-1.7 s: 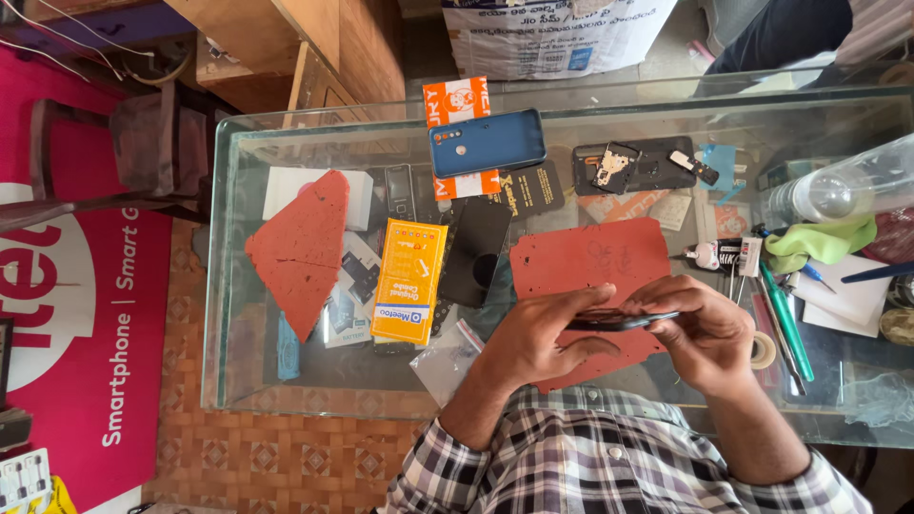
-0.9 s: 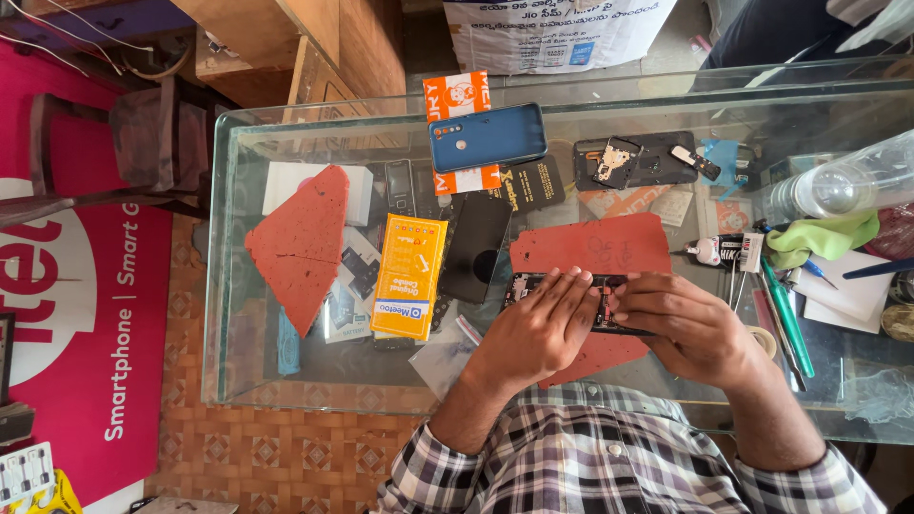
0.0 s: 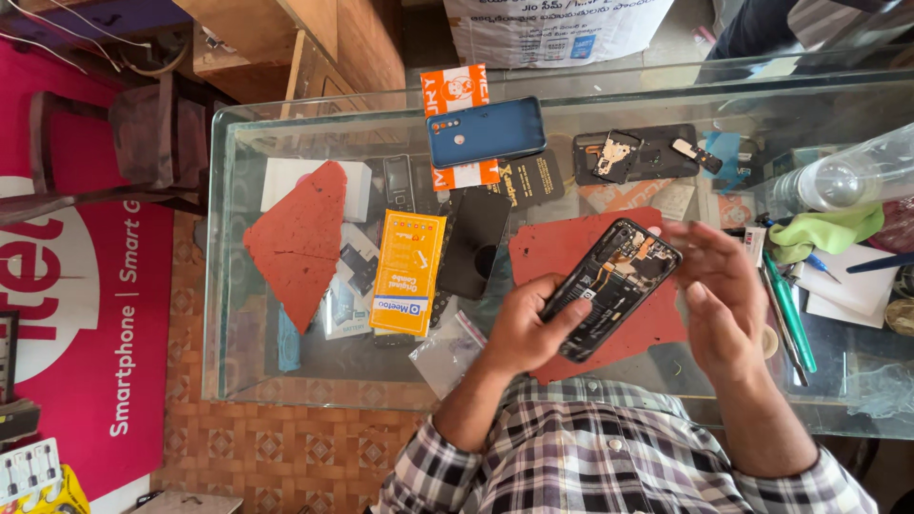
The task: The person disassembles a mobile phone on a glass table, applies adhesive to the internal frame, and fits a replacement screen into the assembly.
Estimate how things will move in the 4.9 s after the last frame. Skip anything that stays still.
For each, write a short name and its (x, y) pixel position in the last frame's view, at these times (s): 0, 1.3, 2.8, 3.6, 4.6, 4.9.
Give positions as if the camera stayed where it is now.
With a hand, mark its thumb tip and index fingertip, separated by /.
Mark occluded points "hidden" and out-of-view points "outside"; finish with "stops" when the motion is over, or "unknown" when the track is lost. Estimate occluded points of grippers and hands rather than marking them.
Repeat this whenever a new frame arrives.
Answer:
opened black smartphone: (608, 290) (610, 305) (583, 292) (586, 287) (589, 297) (590, 294)
small black speaker module: (695, 154) (695, 154) (695, 154) (691, 149) (705, 284) (688, 273)
left hand: (584, 306)/(586, 304) (596, 291)/(602, 315) (601, 334)/(579, 274) (612, 331)/(589, 278) (613, 339)/(600, 287) (620, 328)/(602, 283)
right hand: (685, 283)/(696, 235) (628, 284)/(622, 263) (613, 328)/(583, 258) (689, 154)/(698, 143) (688, 296)/(706, 307) (692, 292)/(680, 276)

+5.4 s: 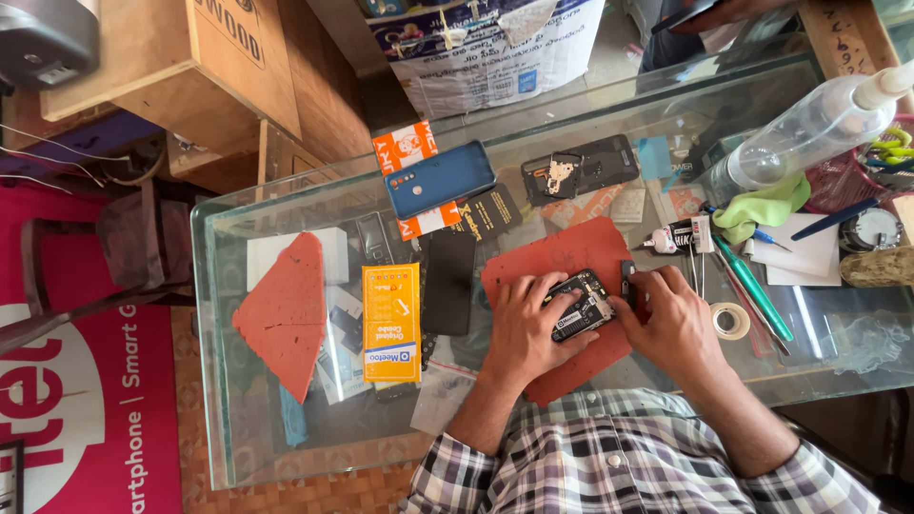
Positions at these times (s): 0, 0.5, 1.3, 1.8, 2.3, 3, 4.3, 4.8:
small black speaker module: (628, 283) (636, 289) (595, 294) (593, 287) (594, 290) (600, 290) (604, 298) (604, 298)
left hand: (597, 336)/(574, 294) (597, 340)/(571, 290) (594, 336)/(575, 287) (585, 329)/(577, 286) (593, 333)/(583, 286) (592, 335)/(586, 282) (590, 293)/(588, 269) (588, 207)/(567, 150)
right hand: (615, 301)/(632, 277) (630, 297)/(637, 277) (598, 307)/(596, 290) (597, 311)/(595, 285) (618, 315)/(594, 287) (614, 308)/(613, 280) (759, 244)/(762, 235) (746, 247)/(760, 236)

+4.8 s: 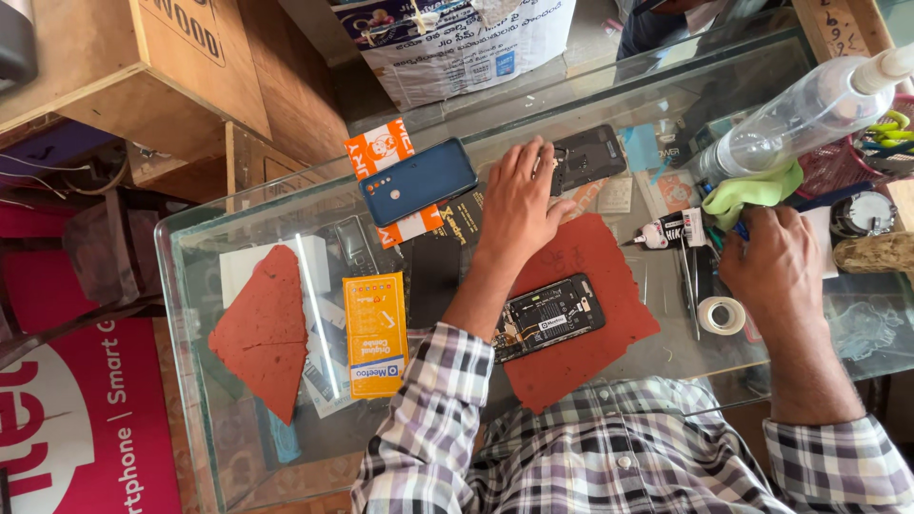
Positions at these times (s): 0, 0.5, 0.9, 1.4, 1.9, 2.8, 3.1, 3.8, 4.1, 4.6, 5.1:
blue precision screwdriver: (741, 228) (780, 251) (762, 262) (728, 264) (714, 281) (655, 287) (647, 329) (633, 335) (614, 323) (595, 271) (582, 263)
black and gold motherboard cover: (543, 168) (549, 185) (521, 206) (511, 210) stops
left hand: (570, 203)/(545, 145) (566, 215)/(545, 150) (525, 238)/(521, 168) (599, 190)/(594, 194) (601, 191)/(599, 188) (577, 331)/(548, 306) (590, 337)/(553, 307) (592, 336)/(557, 312) (588, 319)/(556, 300) (564, 295)/(553, 262) (604, 335)/(548, 276)
right hand: (732, 235)/(747, 222) (793, 264)/(791, 264) (791, 279)/(792, 284) (717, 290)/(711, 282) (692, 306)/(686, 291) (643, 300)/(685, 280) (632, 335)/(688, 321) (625, 343)/(673, 337) (613, 326)/(642, 326) (601, 279)/(616, 265) (584, 272)/(603, 247)

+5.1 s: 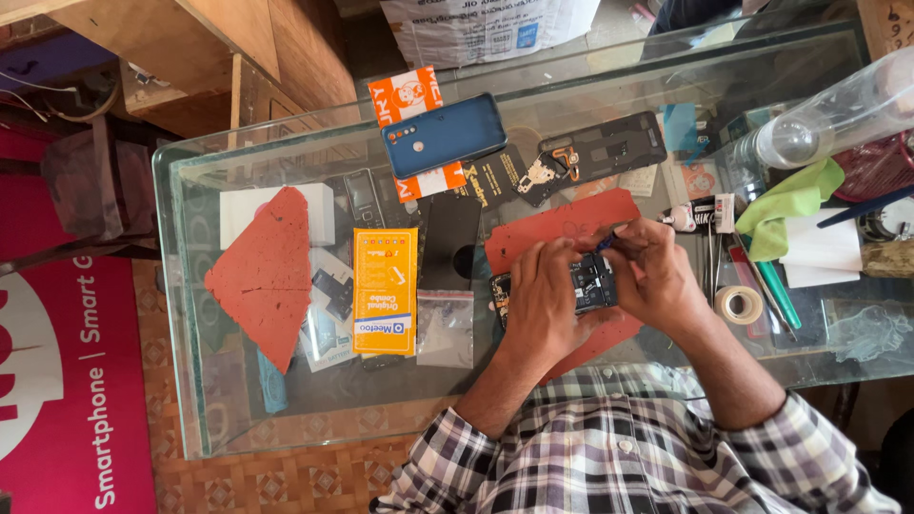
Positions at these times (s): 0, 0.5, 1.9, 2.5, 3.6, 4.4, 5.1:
blue precision screwdriver: (608, 241) (604, 247) (593, 252) (599, 248) (635, 165) (631, 289) (630, 294)
left hand: (622, 316)/(571, 251) (612, 313)/(596, 270) (599, 310)/(591, 273) (604, 311)/(593, 274) (614, 311)/(603, 263) (604, 304)/(603, 295) (606, 315)/(609, 300)
right hand: (607, 250)/(633, 226) (594, 259)/(622, 230) (594, 261)/(618, 236) (601, 256)/(624, 233) (631, 169)/(638, 162) (607, 294)/(613, 297) (622, 304)/(633, 310)

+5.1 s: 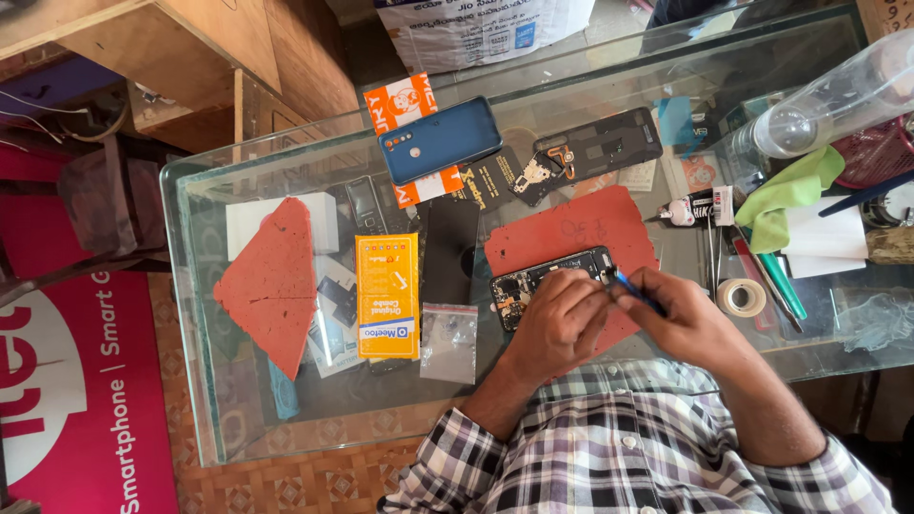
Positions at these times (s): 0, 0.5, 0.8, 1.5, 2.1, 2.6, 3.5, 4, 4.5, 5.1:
blue precision screwdriver: (631, 288) (662, 305) (661, 302) (658, 304) (646, 300) (627, 297) (626, 266) (630, 269) (630, 272) (631, 262)
left hand: (607, 310)/(608, 295) (605, 302)/(601, 297) (601, 300)/(600, 293) (607, 304)/(601, 297) (606, 301)/(601, 296) (606, 296)/(600, 293) (583, 300)/(596, 266) (560, 208)/(566, 195) (606, 143)/(601, 142) (599, 153)/(604, 146)
right hand: (623, 299)/(635, 304) (653, 309)/(719, 309) (652, 309)/(712, 310) (646, 310)/(704, 312) (637, 311)/(683, 304) (629, 308)/(655, 296) (614, 274)/(643, 260) (609, 274)/(639, 257) (613, 280)/(647, 257) (611, 270)/(654, 247)

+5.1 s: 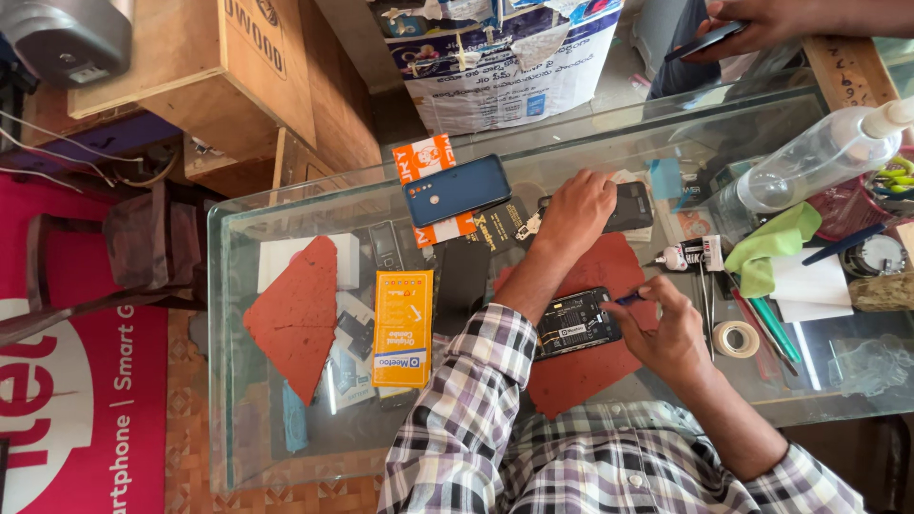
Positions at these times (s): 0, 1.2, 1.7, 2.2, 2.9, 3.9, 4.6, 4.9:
blue precision screwdriver: (627, 298) (651, 311) (632, 338) (624, 332) (627, 334) (629, 331) (619, 331) (621, 324)
left hand: (598, 201)/(603, 195) (588, 333)/(563, 308) (604, 341)/(577, 318) (594, 348)/(592, 317) (603, 340)/(587, 296) (595, 341)/(603, 309) (597, 339)/(601, 309) (589, 234)/(591, 231)
right hand: (609, 306)/(647, 284) (636, 324)/(684, 308) (628, 348)/(666, 334) (627, 341)/(647, 329) (606, 337)/(630, 320) (610, 337)/(640, 319) (614, 334)/(636, 328) (620, 331)/(637, 319)

